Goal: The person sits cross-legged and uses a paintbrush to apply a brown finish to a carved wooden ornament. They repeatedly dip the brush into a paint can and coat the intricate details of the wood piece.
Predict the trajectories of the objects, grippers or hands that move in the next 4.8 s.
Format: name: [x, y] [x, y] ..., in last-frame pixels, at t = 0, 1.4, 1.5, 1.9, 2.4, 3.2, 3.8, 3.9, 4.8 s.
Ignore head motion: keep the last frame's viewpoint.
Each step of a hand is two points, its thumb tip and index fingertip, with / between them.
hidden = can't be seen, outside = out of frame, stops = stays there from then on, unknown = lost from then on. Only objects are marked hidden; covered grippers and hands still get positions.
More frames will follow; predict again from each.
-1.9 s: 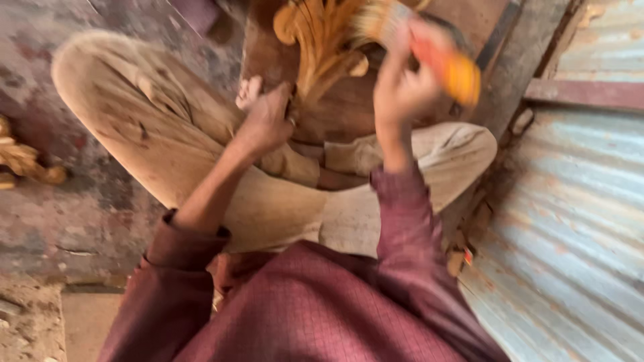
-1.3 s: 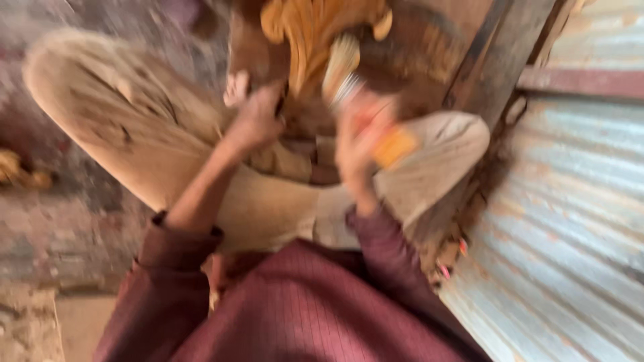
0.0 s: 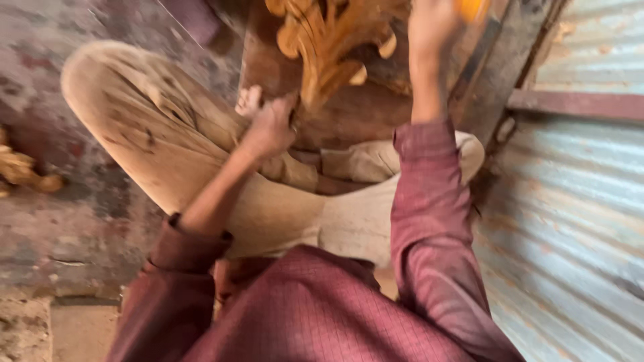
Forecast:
paintbrush with red-orange handle: [465, 6] [358, 155] [371, 114] [332, 153] [327, 135] [401, 85] [470, 79] [469, 81] hidden
brown-stained carved leaf ornament: [337, 25] [340, 21] [341, 23] [341, 16] outside [341, 19] [345, 31] stops
left hand: [299, 117]/[296, 89] [294, 108]/[293, 109] [293, 103]/[287, 111] [277, 76]/[270, 100] [269, 72]/[273, 98] [300, 97]/[295, 112] [290, 89]/[287, 102] [289, 88]/[285, 103] [303, 108]/[301, 108]
right hand: outside [339, 142]/[354, 152] [358, 101]/[377, 119] [314, 151]/[331, 160] [315, 124]/[335, 140] [399, 71]/[408, 87] [455, 64]/[457, 80] [454, 67]/[455, 84] unknown

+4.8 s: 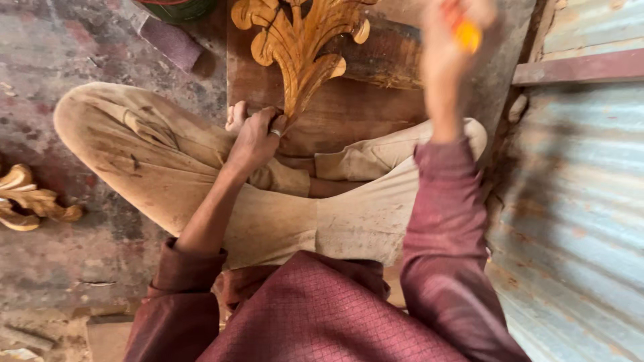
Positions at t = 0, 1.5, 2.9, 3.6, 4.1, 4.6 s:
paintbrush with red-orange handle: hidden outside [288, 75] [314, 147] outside outside
brown-stained carved leaf ornament: [304, 28] outside outside outside outside outside
left hand: [280, 115]/[280, 115] [290, 118]/[289, 105] [301, 108]/[296, 91] [296, 110]/[284, 79] [294, 105]/[288, 103] [295, 113]/[289, 109]

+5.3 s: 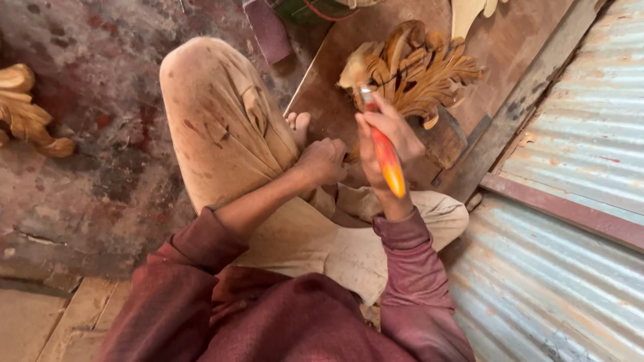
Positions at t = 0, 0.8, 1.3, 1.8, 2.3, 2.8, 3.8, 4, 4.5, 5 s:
paintbrush with red-orange handle: [373, 121] [357, 116] [418, 110] [341, 108] [345, 67] [345, 61] [522, 123] [545, 131] [481, 142] [457, 155]
brown-stained carved leaf ornament: [415, 78] [413, 82] [424, 76] [414, 86] [424, 88] [424, 84] [409, 91] [403, 96] [391, 110] [389, 111]
left hand: [345, 165]/[340, 156] [347, 166]/[338, 158] [348, 163]/[339, 158] [351, 165]/[352, 150] [349, 167]/[340, 155] [345, 165]/[340, 156] [337, 163]/[333, 156] [333, 164]/[328, 158] [340, 170]/[329, 160] [331, 169]/[324, 159]
right hand: [375, 106]/[377, 98] [362, 99]/[368, 96] [399, 104]/[408, 104] [333, 109]/[337, 100] [344, 77]/[347, 67] [344, 68]/[348, 55] unknown

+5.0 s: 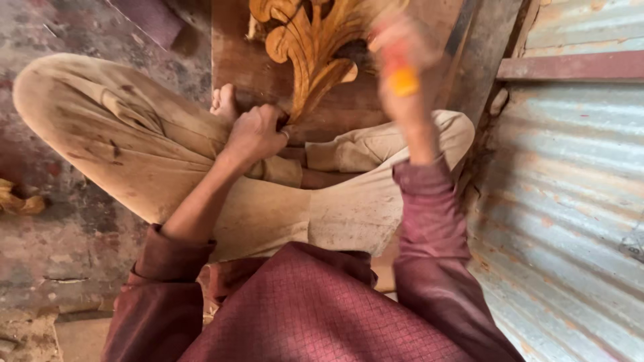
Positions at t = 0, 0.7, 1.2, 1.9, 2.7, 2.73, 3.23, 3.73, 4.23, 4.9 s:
paintbrush with red-orange handle: [394, 48] [340, 137] [318, 156] [375, 170] [384, 158] [383, 158] [355, 157] [359, 148] [377, 107] [406, 101]
brown-stained carved leaf ornament: [320, 32] [320, 19] [319, 21] [325, 17] outside outside hidden hidden hidden outside
left hand: [288, 129]/[278, 122] [284, 130]/[282, 116] [275, 90]/[278, 115] [289, 100]/[286, 111] outside outside unknown
right hand: [380, 52]/[380, 54] [324, 137]/[324, 132] [323, 163]/[320, 161] [362, 166]/[366, 160] [371, 154]/[377, 148] [368, 152]/[374, 146] [343, 154]/[350, 145] [347, 144]/[355, 136] [362, 102]/[373, 96] [391, 96]/[407, 89]

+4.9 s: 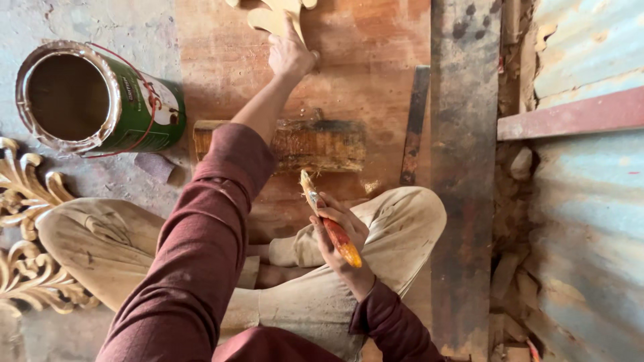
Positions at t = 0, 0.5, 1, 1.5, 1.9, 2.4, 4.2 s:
paintbrush with red-orange handle: [328, 219] [329, 222] [327, 222] [336, 231] [340, 238] [392, 234] [64, 148]
pale unfinished carved leaf ornament: [274, 12] [274, 40] [285, 50] [264, 89] [247, 166] [234, 168] [228, 186]
left hand: [313, 54]/[279, 9] [244, 41]/[223, 47] [271, 80]/[247, 61] [207, 113]/[217, 130] [192, 216]/[206, 227] [180, 242]/[184, 223] [215, 220]/[214, 210]
right hand: [312, 217]/[322, 209] [312, 219]/[322, 210] [311, 218]/[322, 210] [323, 218]/[331, 216] [329, 223]/[336, 222] [386, 230]/[387, 225] [50, 158]/[43, 162]

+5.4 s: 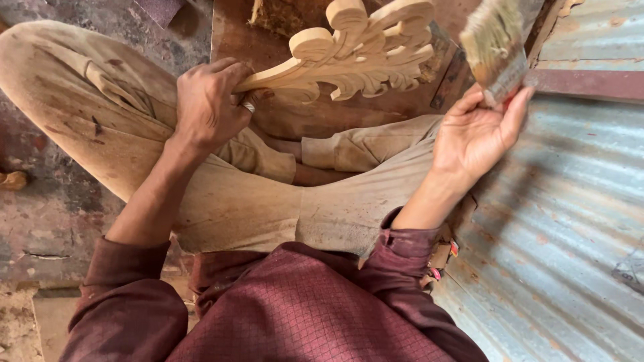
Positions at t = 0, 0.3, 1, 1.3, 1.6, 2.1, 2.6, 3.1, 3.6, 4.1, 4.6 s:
paintbrush with red-orange handle: [503, 80] [512, 96] [473, 99] [431, 101] [406, 91] [403, 100] [378, 94] [374, 48] [408, 13] [401, 27] [449, 1]
pale unfinished carved leaf ornament: [357, 55] [358, 38] [333, 36] [343, 36] [339, 29] [346, 30] [343, 29] [326, 27] [316, 34] [317, 36] [329, 37]
left hand: [257, 94]/[250, 74] [264, 78]/[240, 76] [270, 88]/[246, 76] [269, 91]/[252, 81] [273, 88]/[251, 78] [271, 88]/[255, 83] [270, 101]/[262, 86] [279, 85]/[250, 93] [281, 83]/[250, 83] [276, 87]/[251, 69] [277, 98]/[253, 83]
right hand: [530, 95]/[521, 77] [532, 111]/[521, 93] [490, 118]/[505, 112] [421, 100]/[446, 97] [399, 93]/[421, 95] [395, 93]/[415, 97] [371, 94]/[389, 98] [365, 48]/[375, 44] outside [371, 21]/[378, 15] outside

